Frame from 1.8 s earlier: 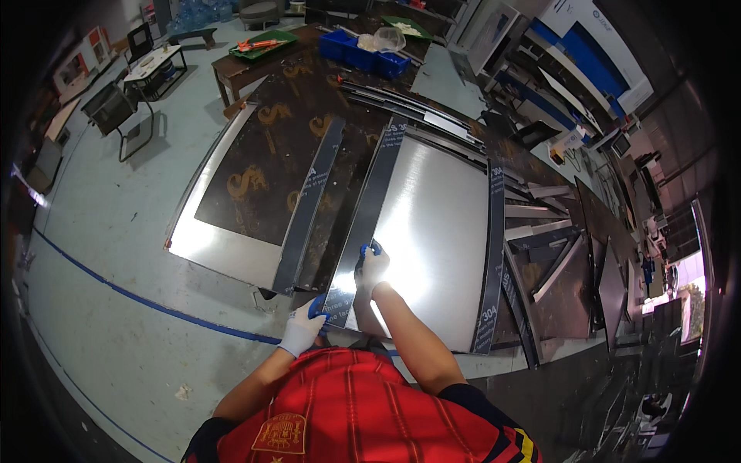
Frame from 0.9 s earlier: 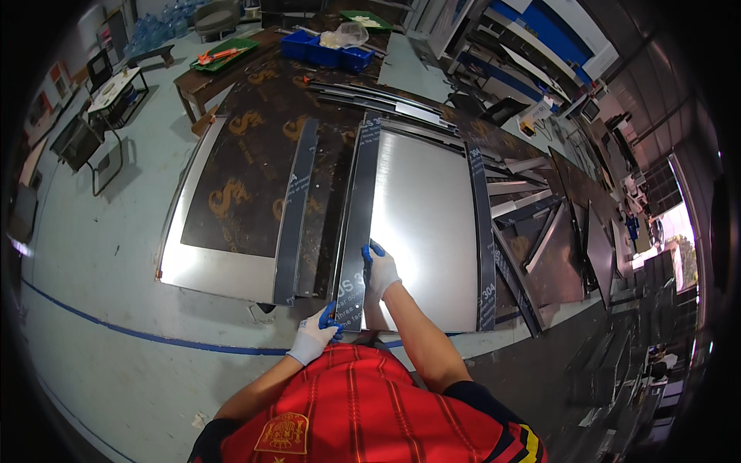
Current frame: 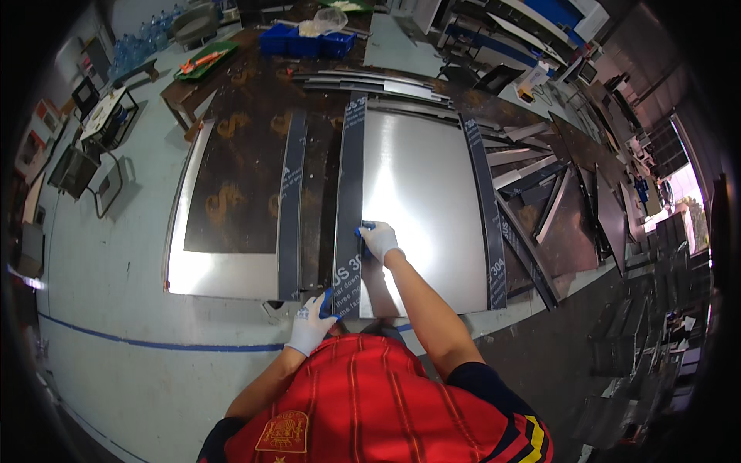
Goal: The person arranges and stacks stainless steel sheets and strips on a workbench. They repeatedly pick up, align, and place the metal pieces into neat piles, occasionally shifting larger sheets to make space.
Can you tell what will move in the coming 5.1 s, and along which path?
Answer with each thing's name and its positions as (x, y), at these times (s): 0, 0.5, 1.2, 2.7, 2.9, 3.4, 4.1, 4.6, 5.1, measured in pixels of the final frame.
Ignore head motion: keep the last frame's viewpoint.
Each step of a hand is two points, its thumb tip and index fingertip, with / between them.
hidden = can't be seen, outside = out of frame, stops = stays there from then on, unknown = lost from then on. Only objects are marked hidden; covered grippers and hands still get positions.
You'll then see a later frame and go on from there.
film-covered steel edge strip: (350, 203) (348, 206) (349, 210) (347, 175) (346, 172) (346, 187) stops
film-covered steel edge strip: hidden hidden hidden (476, 130) (476, 130) (476, 130) (476, 130) (490, 139) (532, 179)
left hand: (336, 318)/(327, 288) (338, 304)/(322, 275) (361, 270)/(323, 240) (323, 261)/(296, 247) (320, 258)/(292, 246) (373, 243)/(359, 224) (414, 215)/(402, 197) (425, 215)/(412, 195) (425, 207)/(413, 193)
right hand: (360, 227)/(361, 225) (356, 226)/(366, 215) (368, 328)/(367, 322) (467, 291)/(486, 279) (466, 291)/(484, 279) (495, 256)/(495, 253) (501, 174)/(503, 173) (483, 149)/(484, 145) (525, 207)/(524, 201)

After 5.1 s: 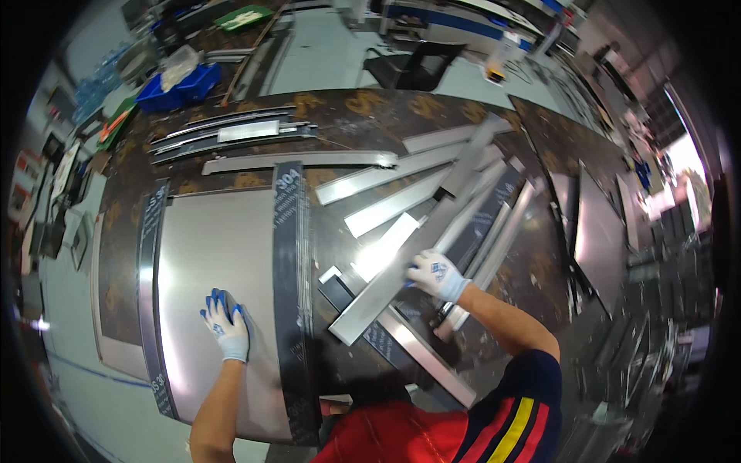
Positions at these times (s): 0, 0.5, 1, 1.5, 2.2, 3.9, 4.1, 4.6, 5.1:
film-covered steel edge strip: (423, 241) (349, 391) (244, 432) (115, 351) (99, 313) (109, 289) (111, 289) (111, 292) (106, 293)
left hand: (237, 312)/(222, 295) (304, 442)/(313, 427) outside/(254, 457) (168, 436)/(158, 420) (131, 388)/(132, 375) (114, 342)/(113, 333) (120, 351)/(118, 340) (114, 340)/(110, 326) (119, 333)/(110, 317)
right hand: (414, 284)/(411, 276) (361, 404)/(367, 384) (264, 443)/(252, 419) (123, 364)/(126, 353) (110, 322)/(111, 315) (125, 347)/(131, 347) (130, 344)/(135, 345) (124, 343)/(129, 343) (126, 372)/(127, 368)

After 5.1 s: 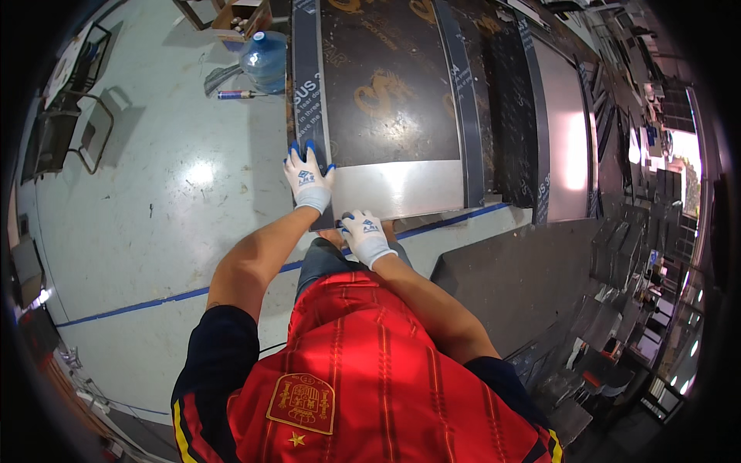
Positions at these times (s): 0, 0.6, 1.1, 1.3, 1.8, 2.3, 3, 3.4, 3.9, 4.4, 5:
large steel sheet with film-covered edges: (564, 127) (564, 127) (564, 127) (564, 127) (564, 127) (552, 131) (510, 141) (462, 109) (391, 102) (391, 86) (388, 87)
film-covered steel edge strip: (540, 116) (540, 116) (540, 116) (540, 116) (540, 116) (516, 108) (475, 105) (391, 79) (307, 85) (304, 71) (300, 73)
film-covered steel edge strip: (308, 102) (307, 87) (303, 99) (301, 84) (306, 81) (306, 81) (306, 81) (306, 81) hidden hidden hidden
narrow steel plate with side strip: (396, 189) (396, 189) (394, 186) (393, 168) (303, 157) (303, 157) (303, 157) (303, 157) hidden hidden hidden
left hand: (331, 168)/(307, 144) (328, 181)/(308, 155) (296, 210)/(298, 215) (284, 195)/(282, 196) (396, 175)/(385, 171) (482, 166)/(471, 171) (430, 171)/(417, 171) (352, 179)/(346, 184) (287, 189)/(280, 196) (296, 165)/(277, 165) (311, 181)/(272, 178)
right hand: (345, 232)/(345, 225) (395, 218)/(406, 199) (468, 191)/(462, 196) (459, 182)/(454, 187) (530, 223)/(515, 215) (505, 218)/(495, 219) (551, 223)/(541, 227) (537, 197)/(526, 201) (490, 170)/(485, 182) (464, 158)/(476, 163) (447, 180)/(469, 176)

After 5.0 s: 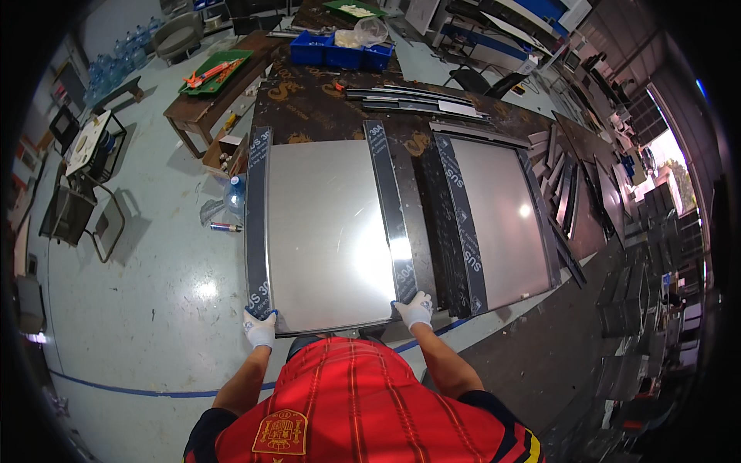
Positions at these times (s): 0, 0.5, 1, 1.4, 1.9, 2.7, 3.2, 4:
left hand: (275, 314)/(246, 309) (266, 347)/(248, 326) (261, 343)/(244, 329) (261, 342)/(244, 329) (261, 341)/(245, 327) (253, 325)/(235, 307) (428, 278)/(418, 265) (448, 283)/(414, 269)
right hand: (395, 306)/(418, 297) (405, 328)/(419, 308) (411, 322)/(420, 310) (414, 321)/(421, 310) (412, 320)/(422, 310) (446, 307)/(462, 297) (443, 296)/(466, 282) (538, 285)/(550, 285)

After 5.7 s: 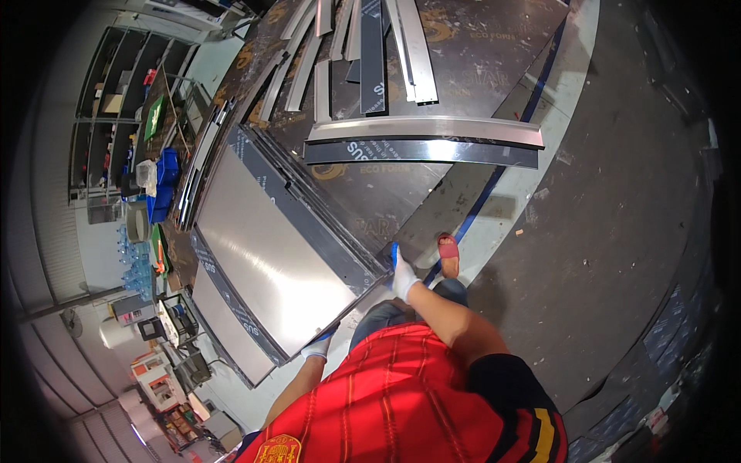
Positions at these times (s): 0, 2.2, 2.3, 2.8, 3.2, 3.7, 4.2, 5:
dark film-covered steel strip: (423, 152) (423, 152) (423, 152) (423, 152) (423, 152) (402, 147) (399, 147) (352, 116)
shiny steel channel strip: (426, 130) (426, 130) (426, 130) (426, 130) (426, 130) (401, 125) (402, 130) (345, 136)
left hand: (303, 331)/(315, 318) (280, 341)/(290, 339) (278, 341)/(288, 338) (286, 337)/(297, 338) (301, 331)/(276, 330) (315, 273)/(286, 274) (377, 212)/(362, 202) (397, 148)/(417, 130)
right hand: (394, 246)/(378, 252) (370, 261)/(381, 233) (372, 261)/(381, 238) (386, 245)/(391, 227) (385, 249)/(401, 228) (513, 175)/(509, 114) (510, 167)/(503, 137) (465, 164)/(463, 156)

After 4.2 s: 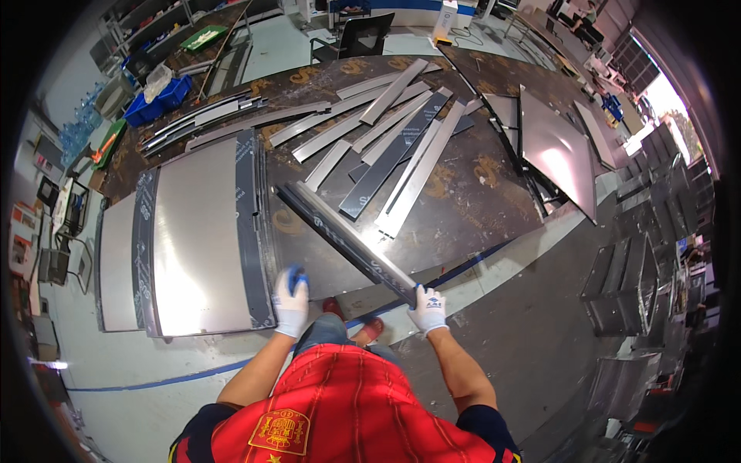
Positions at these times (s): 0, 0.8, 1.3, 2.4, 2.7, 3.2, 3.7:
dark film-covered steel strip: (345, 247) (335, 203) (318, 211) (346, 199) (345, 193) (412, 177) (390, 187)
shiny steel channel strip: (357, 237) (322, 214) (326, 212) (362, 189) (380, 198) (432, 183) (407, 183)
left hand: (301, 282)/(296, 268) (344, 248)/(366, 246) (340, 237)/(358, 241) (405, 228)/(377, 222) (380, 234)/(346, 232) (449, 218)/(419, 207) (404, 218)/(415, 222)
right hand: (411, 310)/(420, 287) (382, 291)/(384, 284) (365, 290)/(374, 264) (413, 271)/(421, 267) (430, 255)/(437, 257) (480, 253)/(487, 250) (440, 252)/(448, 249)

